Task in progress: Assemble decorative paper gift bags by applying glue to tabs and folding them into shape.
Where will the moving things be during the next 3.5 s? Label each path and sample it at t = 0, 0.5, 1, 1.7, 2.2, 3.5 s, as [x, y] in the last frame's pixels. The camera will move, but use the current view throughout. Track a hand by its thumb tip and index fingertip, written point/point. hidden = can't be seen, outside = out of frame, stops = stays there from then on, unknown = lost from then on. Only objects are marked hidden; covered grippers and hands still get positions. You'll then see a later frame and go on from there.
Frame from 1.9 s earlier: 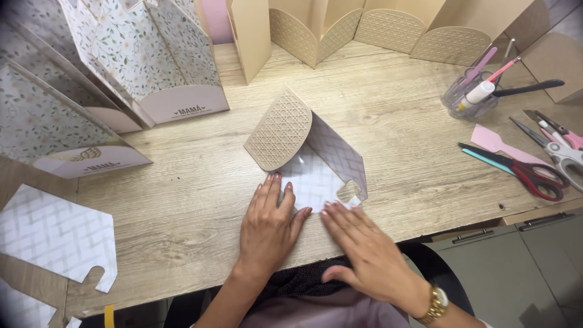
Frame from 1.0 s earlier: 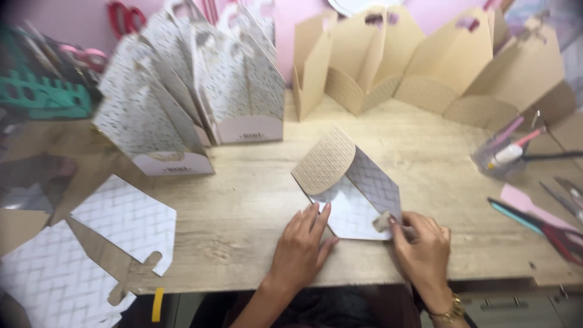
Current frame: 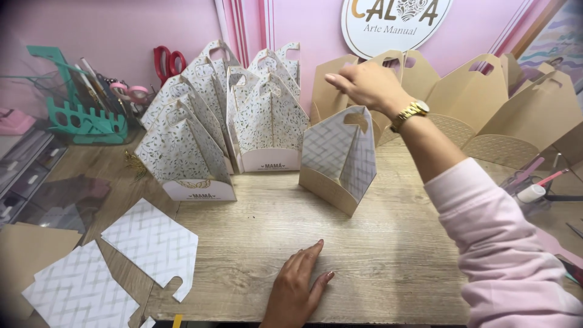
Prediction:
kraft gift bag with full plaid lining: [339, 159] [339, 159] [348, 154] [333, 102] [324, 94] [317, 96]
kraft gift bag with embossed pocket: [339, 94] [417, 142] [454, 154] [454, 154] [454, 154] hidden
left hand: [330, 273]/[321, 243] [326, 224]/[336, 198] [361, 207]/[366, 182] [346, 227]/[354, 209] [346, 228]/[354, 211] [196, 276]/[188, 258]
right hand: [329, 77]/[345, 90] [451, 123]/[452, 125] [414, 184]/[427, 173] [340, 127]/[356, 117] [306, 137]/[324, 117] unknown

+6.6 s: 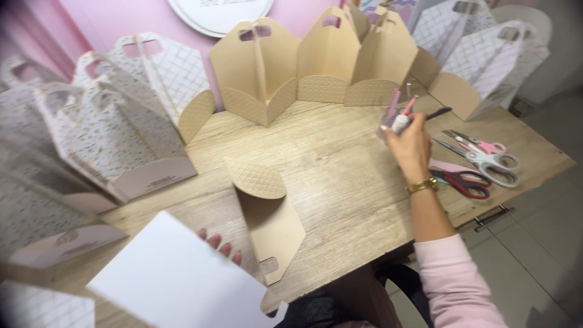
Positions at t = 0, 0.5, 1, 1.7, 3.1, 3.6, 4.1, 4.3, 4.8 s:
white plaid paper liner: hidden hidden hidden [241, 292] [231, 297] [224, 298] [222, 295] [222, 295] [204, 295]
white glue bottle with yellow tip: [400, 124] [408, 116] [313, 209] [202, 254] [239, 206] [249, 222] [259, 240] [265, 246] [274, 259]
right hand: [384, 127]/[410, 118] [399, 115]/[412, 118] [315, 209]/[310, 199] [193, 260]/[206, 254] [231, 202]/[238, 209] [242, 219]/[249, 223] [252, 236]/[258, 241] [258, 244]/[266, 251] [267, 256]/[274, 265]

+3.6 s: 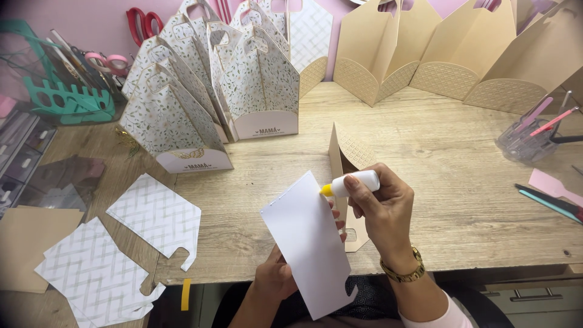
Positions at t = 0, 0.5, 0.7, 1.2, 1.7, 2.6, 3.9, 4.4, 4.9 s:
white plaid paper liner: [308, 243] [308, 239] [307, 240] [294, 234] [282, 229] [271, 225] [268, 225] [270, 224] [274, 224]
white glue bottle with yellow tip: [353, 183] [357, 202] [360, 210] [362, 226] [365, 239] [364, 266] [355, 270] [328, 285] [313, 264]
left hand: [301, 264]/[327, 215] [297, 269]/[324, 214] [294, 265]/[317, 223] [282, 258]/[306, 210] [269, 254]/[293, 200] [254, 246]/[277, 187] [252, 249]/[276, 190] [259, 253]/[276, 189] [265, 259]/[282, 191]
right hand: [348, 178]/[351, 184] [353, 197]/[355, 204] [354, 206]/[358, 215] [357, 220]/[360, 231] [360, 235]/[365, 247] [359, 262]/[360, 266] [351, 267]/[351, 266] [322, 283]/[326, 277] [308, 264]/[309, 256]

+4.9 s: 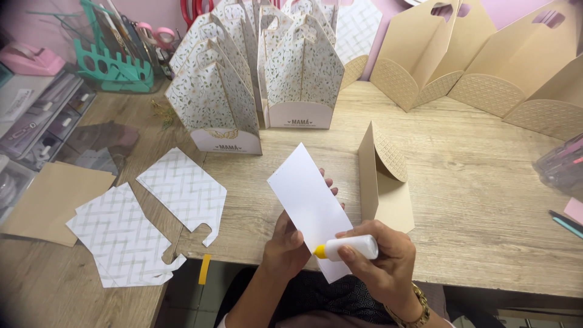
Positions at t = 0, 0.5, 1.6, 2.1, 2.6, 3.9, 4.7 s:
kraft gift bag with embossed pocket: [383, 180] [383, 180] hidden hidden hidden [377, 175] [367, 173]
white plaid paper liner: [310, 205] [322, 212] [327, 219] hidden hidden [407, 217] [389, 198]
white glue bottle with yellow tip: [348, 248] [346, 223] [496, 172] outside [577, 158] stops
left hand: [302, 235]/[318, 175] [314, 246]/[334, 185] [356, 326]/[383, 273] unknown
right hand: [340, 249]/[340, 242] [340, 223]/[337, 217] [502, 165]/[515, 171] [571, 146]/outside [383, 307]/[399, 253] [422, 238]/[443, 212] [395, 205]/[421, 182]

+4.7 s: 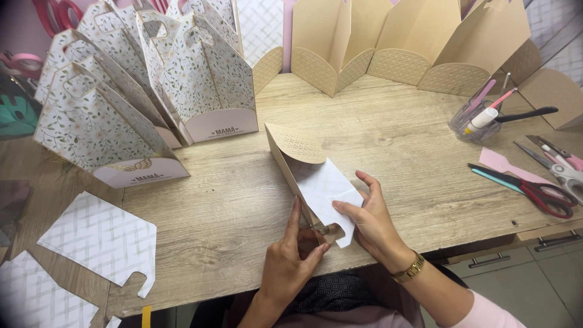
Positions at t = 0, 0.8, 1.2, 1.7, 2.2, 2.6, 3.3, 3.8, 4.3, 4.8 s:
kraft gift bag with embossed pocket: [301, 178] [302, 176] [308, 175] [311, 163] stops
white plaid paper liner: [330, 196] [325, 192] [324, 194] [309, 185] stops
left hand: [329, 248]/[294, 199] [329, 245]/[295, 198] [322, 246]/[290, 197] [303, 243]/[283, 199] [301, 238]/[282, 200] [297, 236]/[281, 199] [300, 236]/[280, 197] [357, 264]/[322, 220] [362, 275]/[321, 221] [349, 276]/[324, 225]
right hand: [335, 204]/[356, 173] [325, 194]/[348, 163] [346, 196]/[360, 166] [338, 211]/[326, 199] [332, 211]/[323, 200] [334, 212]/[325, 200] [335, 212]/[325, 200] [337, 225]/[328, 211] [341, 201]/[328, 185] [309, 240]/[290, 208]

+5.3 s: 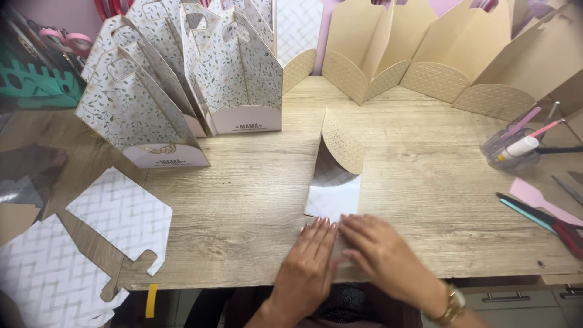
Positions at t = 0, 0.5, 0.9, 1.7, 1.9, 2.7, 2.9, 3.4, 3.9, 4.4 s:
kraft gift bag with embossed pocket: [336, 171] [336, 171] [336, 171] [336, 171] [336, 171] [336, 171] [336, 171] [336, 171] [336, 171] [348, 181]
white plaid paper liner: [333, 195] [333, 195] [333, 195] [333, 195] [333, 195] [333, 195] [333, 195] [333, 195] [333, 195] [367, 200]
left hand: [344, 261]/[336, 225] [337, 186]/[332, 177] [340, 171]/[337, 182] [344, 175]/[339, 185] [336, 180]/[353, 174] [336, 260]/[328, 231] [337, 260]/[328, 230] [337, 262]/[328, 230] [312, 225]/[306, 208] [314, 206]/[299, 168]
right hand: [342, 252]/[339, 223] [330, 259]/[334, 233] [332, 258]/[331, 226] [331, 252]/[329, 223] [332, 252]/[332, 224] [337, 254]/[330, 228] [352, 243]/[342, 216] [358, 202]/[352, 177] [370, 231]/[373, 202] [366, 231]/[406, 190]

